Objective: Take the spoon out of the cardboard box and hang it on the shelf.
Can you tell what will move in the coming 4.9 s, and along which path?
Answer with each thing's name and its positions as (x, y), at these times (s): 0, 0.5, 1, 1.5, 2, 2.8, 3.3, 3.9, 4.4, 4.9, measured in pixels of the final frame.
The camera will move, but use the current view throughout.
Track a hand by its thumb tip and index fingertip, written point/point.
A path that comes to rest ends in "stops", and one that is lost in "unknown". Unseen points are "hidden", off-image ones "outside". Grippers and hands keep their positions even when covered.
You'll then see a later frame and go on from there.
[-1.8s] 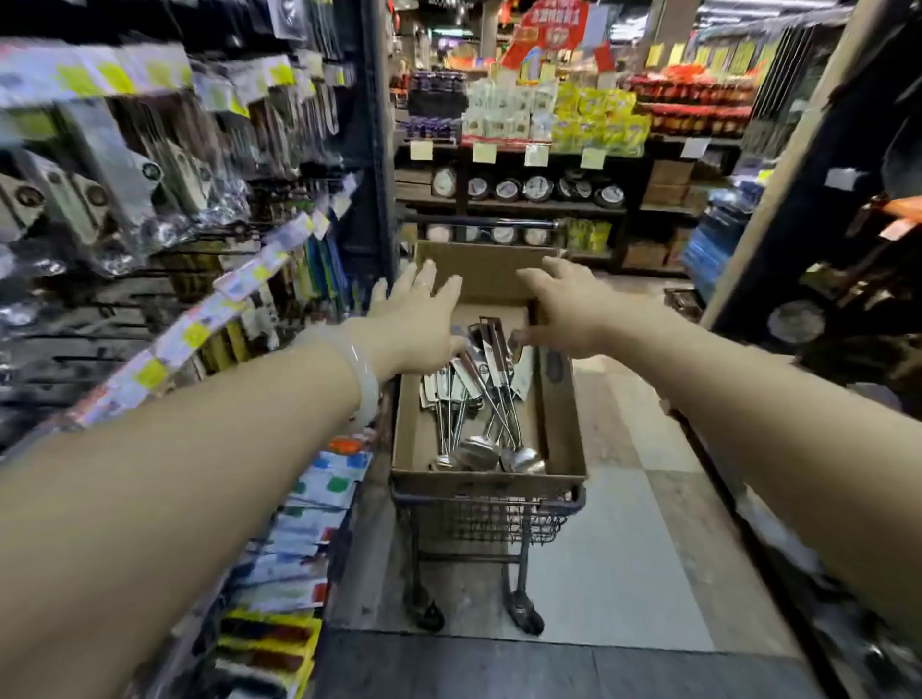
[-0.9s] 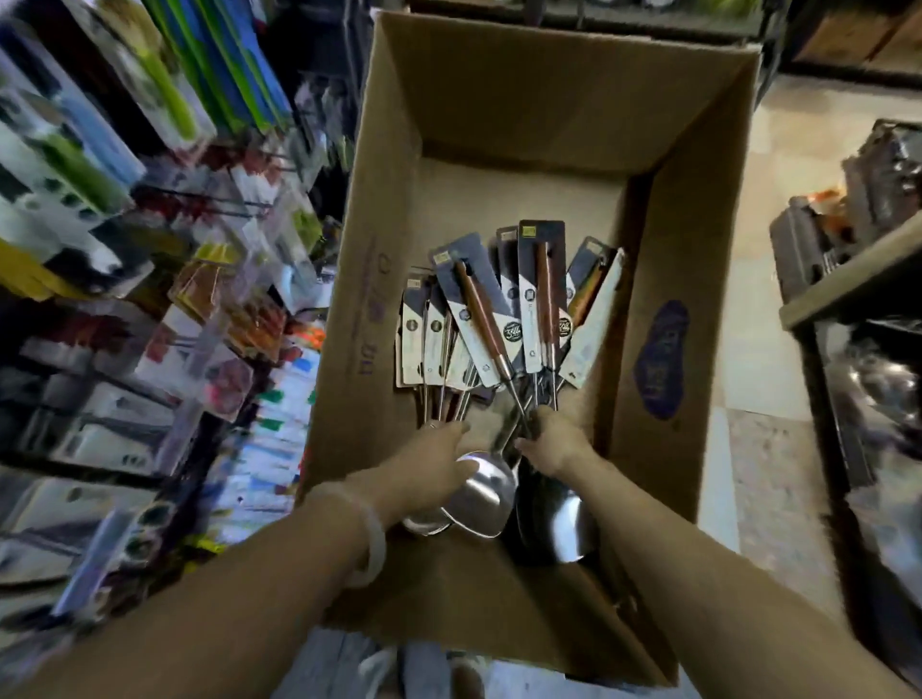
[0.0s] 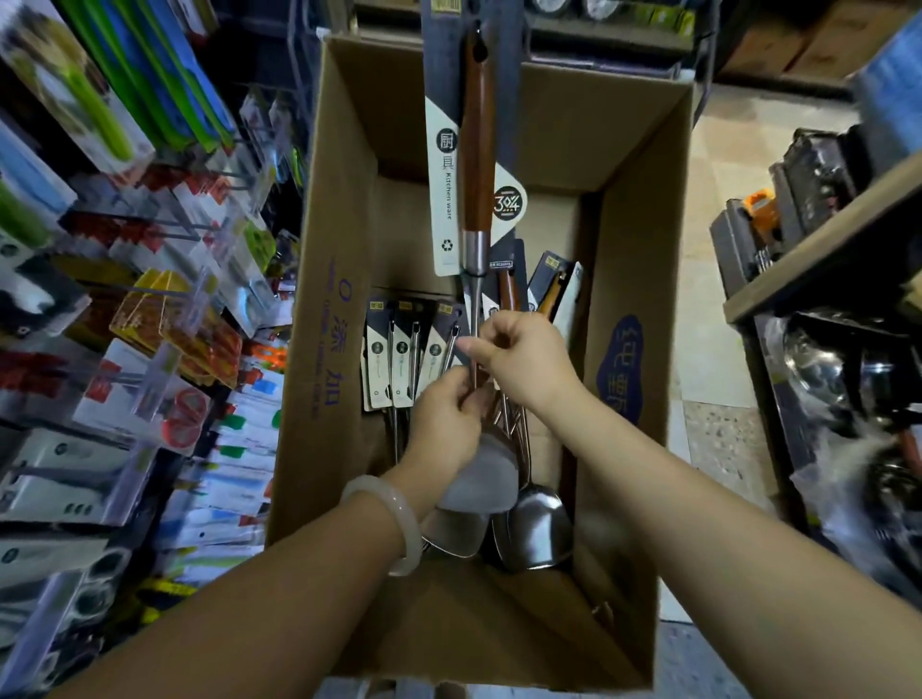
wood-handled steel spatula: (474, 295) (438, 325) (416, 336) (382, 295) outside hidden hidden hidden hidden hidden
wood-handled steel spatula: (519, 409) (520, 411) (516, 404) (503, 303) (131, 99) hidden hidden hidden hidden hidden
left hand: (483, 392)/(485, 399) (451, 409)/(463, 410) (433, 410)/(443, 413) (403, 380)/(414, 383) (10, 414)/(13, 436) unknown
right hand: (456, 336)/(489, 353) (514, 470)/(537, 459) (517, 462)/(516, 451) (491, 381)/(485, 387) (244, 335)/(208, 348) unknown

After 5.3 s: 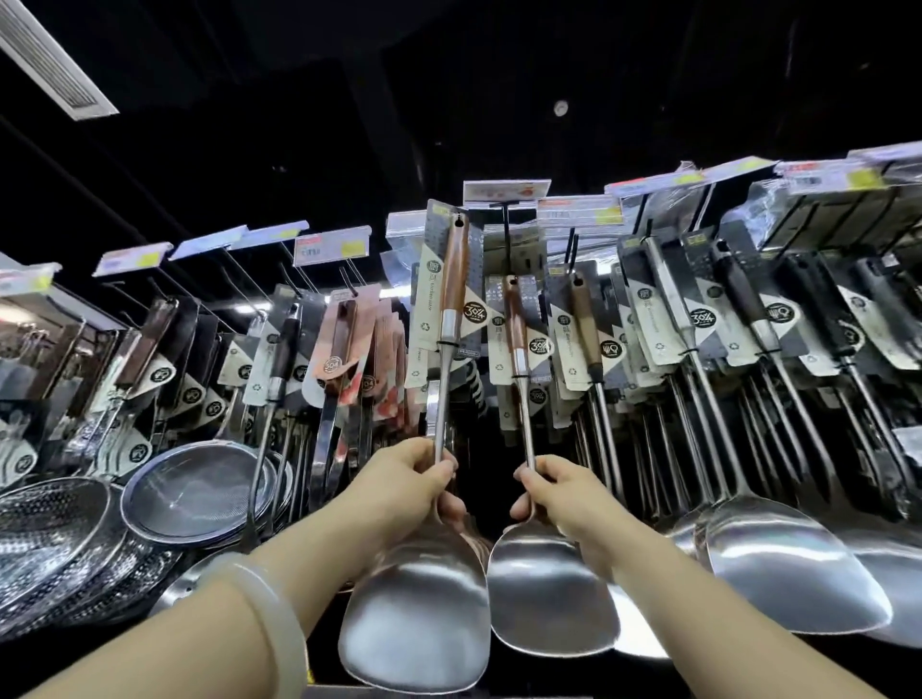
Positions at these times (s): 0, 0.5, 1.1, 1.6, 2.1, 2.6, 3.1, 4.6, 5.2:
wood-handled steel spatula: (441, 409) (438, 403) (454, 405) (495, 405) (528, 413) (526, 412) (529, 421) (525, 438) hidden
left hand: (447, 461)/(460, 471) (448, 455)/(459, 461) (465, 456)/(478, 462) (509, 449)/(525, 454) (542, 455)/(556, 462) (538, 454)/(553, 457) (541, 462)/(555, 464) (613, 468)/(573, 381) unknown
right hand: (517, 467)/(509, 481) (520, 479)/(511, 493) (521, 550)/(525, 489) (490, 608)/(499, 461) (534, 620)/(526, 470) (534, 602)/(533, 464) (539, 615)/(533, 469) (628, 546)/(622, 481) unknown

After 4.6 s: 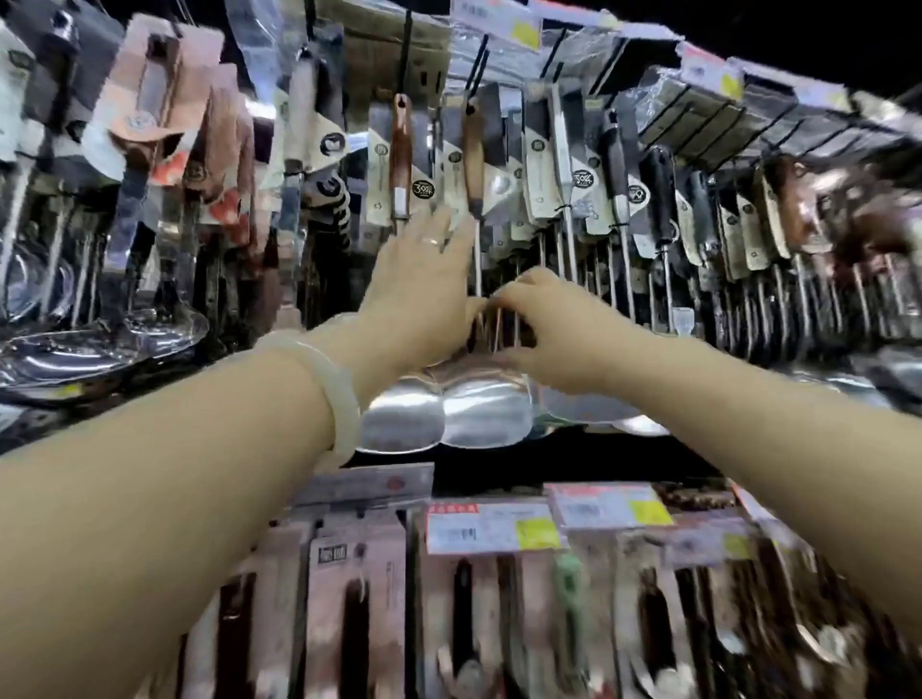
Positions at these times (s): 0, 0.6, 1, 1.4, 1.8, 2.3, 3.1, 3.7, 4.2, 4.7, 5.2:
left hand: (482, 291)/(461, 200) outside outside outside outside outside outside outside outside outside outside
right hand: (484, 356)/(486, 306) outside outside outside outside outside outside outside outside outside outside

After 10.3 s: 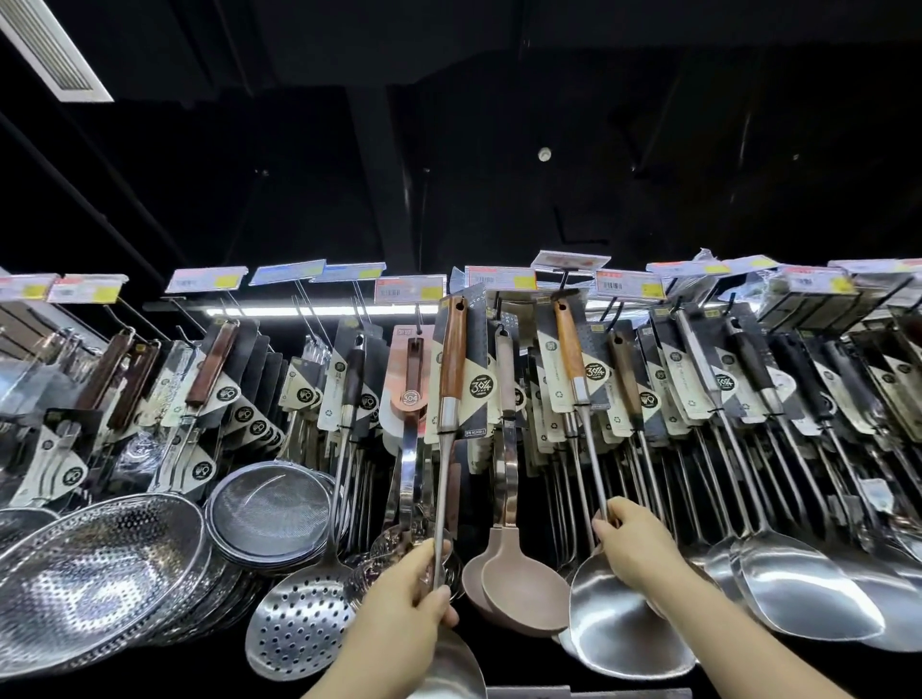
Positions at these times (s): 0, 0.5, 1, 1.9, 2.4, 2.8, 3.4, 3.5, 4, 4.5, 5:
wood-handled steel spatula: (441, 494) (447, 489) (457, 488) (605, 452) (594, 455) (594, 464) (593, 475) (594, 478) (587, 484) stops
left hand: (445, 582)/(462, 536) (449, 574)/(466, 527) (461, 572)/(479, 526) (609, 508)/(612, 472) (596, 508)/(609, 488) (595, 525)/(578, 482) (597, 535)/(603, 528) (606, 537)/(595, 515) (585, 540)/(580, 506) (613, 549)/(578, 494) (697, 610)/(644, 536)
right hand: (598, 517)/(599, 533) (591, 522)/(595, 538) (584, 541)/(597, 536) (633, 620)/(617, 562) (623, 592)/(610, 525) (627, 602)/(613, 533) (622, 612)/(609, 543) (628, 615)/(616, 550) (625, 614)/(613, 566) (622, 613)/(623, 573) (701, 639)/(704, 594)

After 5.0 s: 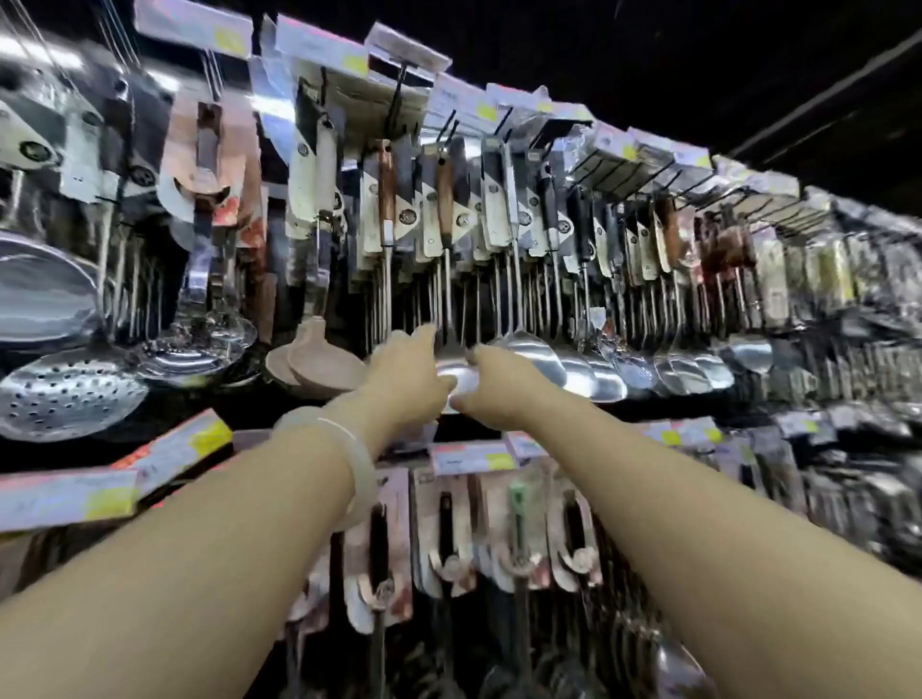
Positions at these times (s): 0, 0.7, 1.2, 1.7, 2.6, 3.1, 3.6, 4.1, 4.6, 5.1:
left hand: (454, 374)/(429, 328) outside outside outside outside outside outside outside outside outside
right hand: (452, 392)/(464, 368) outside outside outside outside outside outside outside outside outside

